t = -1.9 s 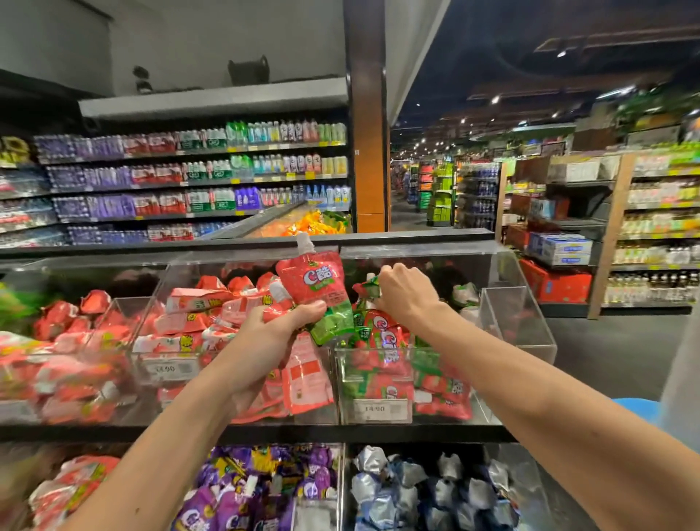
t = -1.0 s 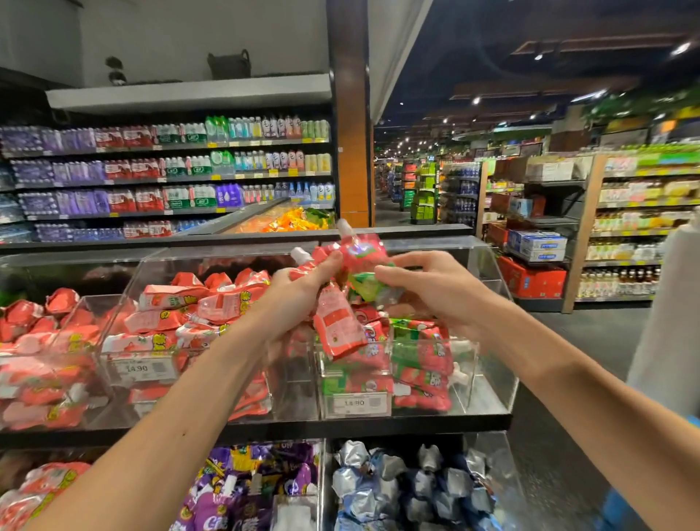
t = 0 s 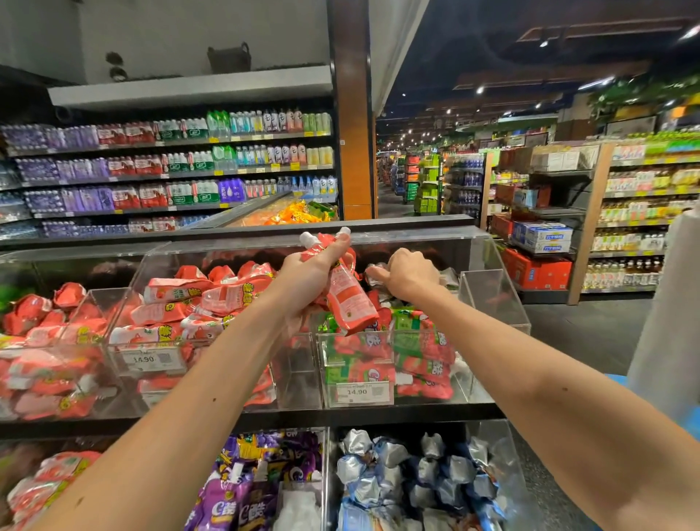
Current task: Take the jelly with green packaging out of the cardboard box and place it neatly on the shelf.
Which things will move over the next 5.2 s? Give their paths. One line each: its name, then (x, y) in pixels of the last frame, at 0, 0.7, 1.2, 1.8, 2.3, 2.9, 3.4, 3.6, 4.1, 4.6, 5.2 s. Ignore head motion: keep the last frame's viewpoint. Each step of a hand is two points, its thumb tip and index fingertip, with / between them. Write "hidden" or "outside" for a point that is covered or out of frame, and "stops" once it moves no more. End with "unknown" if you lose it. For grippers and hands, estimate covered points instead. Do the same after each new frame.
red jelly pouch with cartoon: (349, 293) (294, 308) (130, 413) outside outside (70, 270) (90, 274) (92, 277) (105, 268) (100, 266) (87, 300)
red jelly pouch with cartoon: (317, 250) (260, 256) (52, 437) outside outside outside (95, 302) (86, 297) stops
left hand: (351, 234)/(347, 261) (284, 224)/(292, 267) (53, 372)/(156, 403) outside outside (5, 315)/(18, 280) (105, 310)/(97, 298) (88, 285)/(95, 273) (90, 273)/(86, 267) (90, 273)/(90, 267) (103, 307)/(123, 306)
right hand: (368, 265)/(392, 280) (259, 281)/(292, 285) (105, 455)/(111, 448) outside outside (59, 284)/(89, 268) (96, 283)/(110, 257) (110, 272)/(109, 248) (112, 275)/(111, 250) (97, 270)/(104, 274) (77, 287)/(114, 309)

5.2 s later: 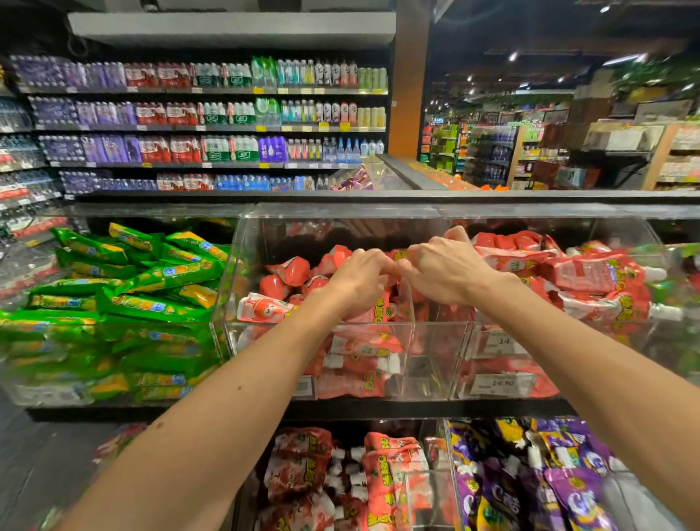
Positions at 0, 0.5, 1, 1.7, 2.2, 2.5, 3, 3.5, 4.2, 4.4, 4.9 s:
left hand: (386, 276)/(403, 275) (445, 283)/(453, 278) outside outside outside outside outside outside outside outside unknown
right hand: (399, 252)/(421, 280) (460, 300)/(461, 302) outside unknown

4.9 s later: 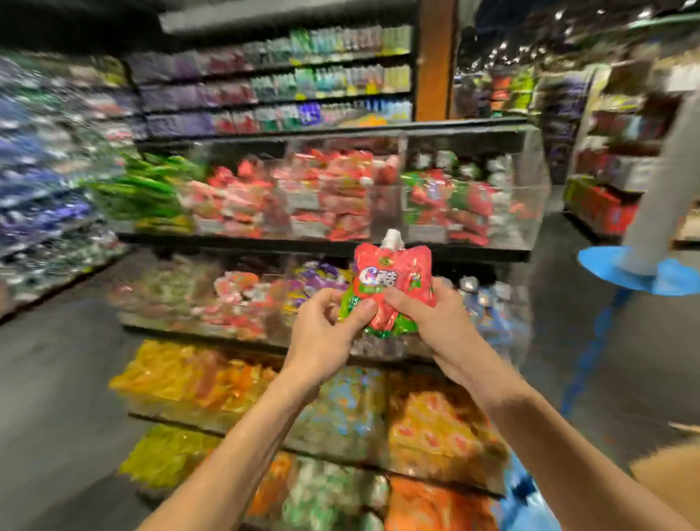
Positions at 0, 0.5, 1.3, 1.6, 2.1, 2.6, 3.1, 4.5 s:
red and green jelly pouch: (374, 287) (219, 227) (335, 187) (384, 180) (474, 142) (471, 151) (467, 159) hidden
red and green jelly pouch: (411, 287) (269, 224) (368, 191) (416, 186) (501, 151) (527, 136) (518, 138) (436, 166)
left hand: (378, 300)/(361, 311) (224, 235)/(209, 230) (341, 218)/(336, 180) (390, 201)/(390, 171) (481, 147)/(473, 137) (480, 154)/(472, 145) (475, 159)/(466, 149) (407, 162)/(428, 149)
right hand: (385, 296)/(388, 283) (241, 249)/(252, 229) (346, 199)/(355, 193) (387, 198)/(417, 177) (498, 144)/(492, 148) (541, 117)/(525, 135) (529, 119)/(517, 137) (445, 159)/(448, 159)

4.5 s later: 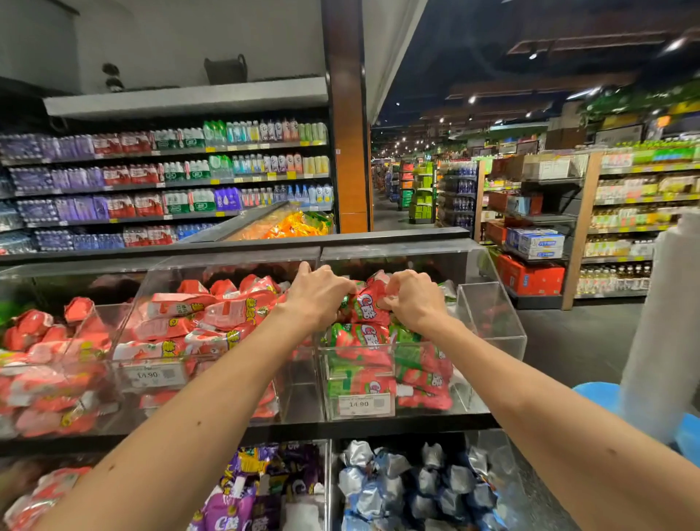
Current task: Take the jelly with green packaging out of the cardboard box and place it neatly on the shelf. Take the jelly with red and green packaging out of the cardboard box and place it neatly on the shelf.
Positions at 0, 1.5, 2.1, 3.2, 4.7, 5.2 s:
left hand: (331, 301)/(358, 280) outside outside outside outside outside
right hand: (383, 296)/(387, 294) outside outside outside outside outside

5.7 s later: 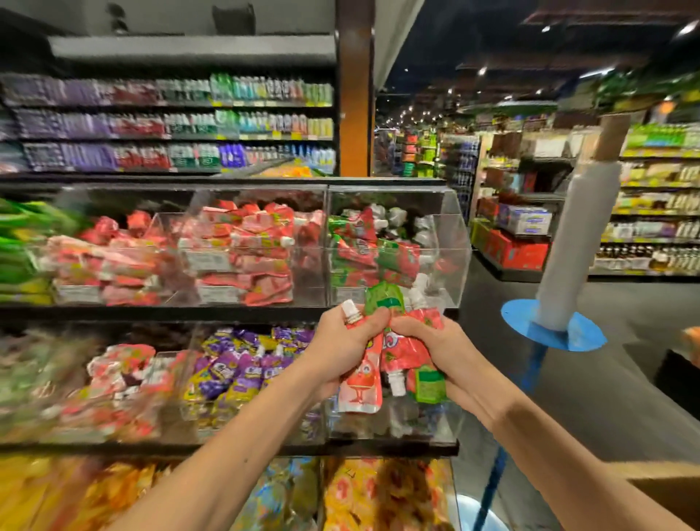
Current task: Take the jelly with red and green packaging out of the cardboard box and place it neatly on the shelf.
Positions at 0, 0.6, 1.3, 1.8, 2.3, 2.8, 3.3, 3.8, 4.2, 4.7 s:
red jelly pouch with cartoon: (362, 370) (256, 300) (61, 242) (110, 235) (90, 233) (90, 233) hidden hidden hidden hidden
red and green jelly pouch: (394, 333) (292, 281) (122, 238) (135, 225) (136, 235) (223, 278) (356, 256) (371, 221) (370, 238) (368, 237)
red and green jelly pouch: (427, 356) (307, 312) (141, 270) (151, 261) (153, 272) (249, 291) (424, 294) (463, 265) (448, 268) (434, 236)
white and blue jelly pouch: hidden hidden hidden hidden hidden hidden (408, 283) (445, 254) (435, 260) (406, 237)
left hand: (389, 311)/(386, 317) (261, 282)/(259, 259) (83, 244)/(93, 210) (119, 239)/(132, 227) (117, 196)/(134, 192) (234, 247)/(247, 243) (347, 232)/(338, 243) (375, 209)/(363, 216) (370, 232)/(349, 236) (423, 204)/(415, 214)
right hand: (385, 326)/(383, 316) (275, 288)/(265, 287) (95, 238)/(115, 240) (103, 228)/(132, 229) (116, 242)/(124, 236) (204, 278)/(222, 266) (391, 264)/(394, 266) (440, 230)/(434, 237) (422, 238)/(420, 241) (409, 215)/(397, 215)

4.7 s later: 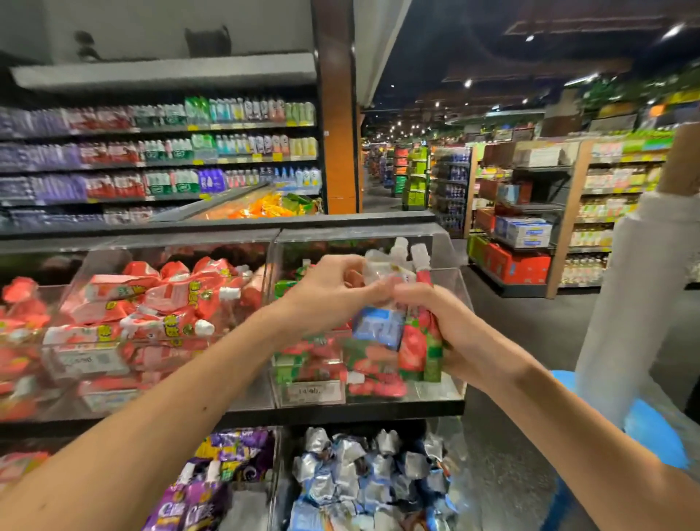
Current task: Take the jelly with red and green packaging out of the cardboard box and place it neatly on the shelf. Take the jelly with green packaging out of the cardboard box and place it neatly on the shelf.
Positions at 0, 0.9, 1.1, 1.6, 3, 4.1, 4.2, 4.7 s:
red and green jelly pouch: (421, 328) (386, 268) (379, 274) (367, 292) (386, 303) hidden hidden hidden
white and blue jelly pouch: (383, 307) (307, 236) (303, 241) (294, 253) (361, 464) hidden hidden hidden
left hand: (400, 276)/(389, 288) (311, 222)/(299, 209) (308, 229)/(296, 213) (299, 242)/(289, 226) (357, 494)/(360, 470) (510, 505)/(518, 521) outside outside
right hand: (376, 302)/(361, 294) (371, 249)/(387, 248) (360, 266)/(378, 258) (372, 288)/(373, 284) (360, 488)/(364, 468) outside outside outside

